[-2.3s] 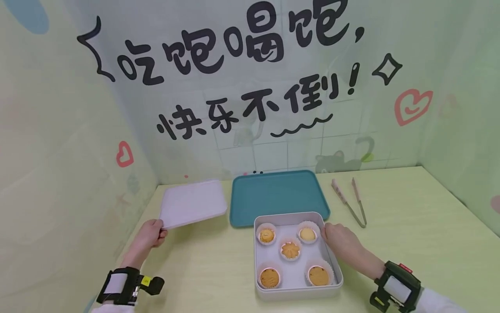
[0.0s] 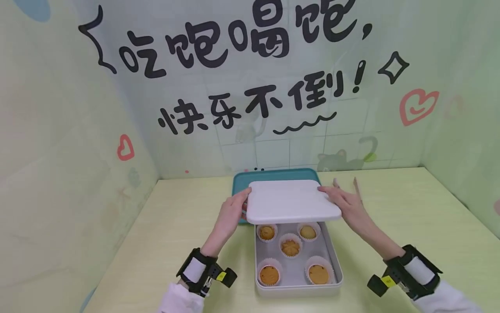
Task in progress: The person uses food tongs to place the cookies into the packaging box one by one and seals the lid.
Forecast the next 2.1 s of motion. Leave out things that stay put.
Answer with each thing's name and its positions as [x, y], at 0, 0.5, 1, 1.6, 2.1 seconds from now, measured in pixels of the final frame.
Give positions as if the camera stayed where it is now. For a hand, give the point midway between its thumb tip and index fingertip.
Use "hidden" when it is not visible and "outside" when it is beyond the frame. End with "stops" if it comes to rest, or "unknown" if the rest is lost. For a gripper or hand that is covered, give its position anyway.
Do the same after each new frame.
pale lavender square box lid: [291, 201] [294, 225] [296, 247] stops
left hand: [246, 189] [256, 214] [258, 231] [258, 233] [260, 237]
right hand: [316, 190] [316, 213] [317, 232] stops

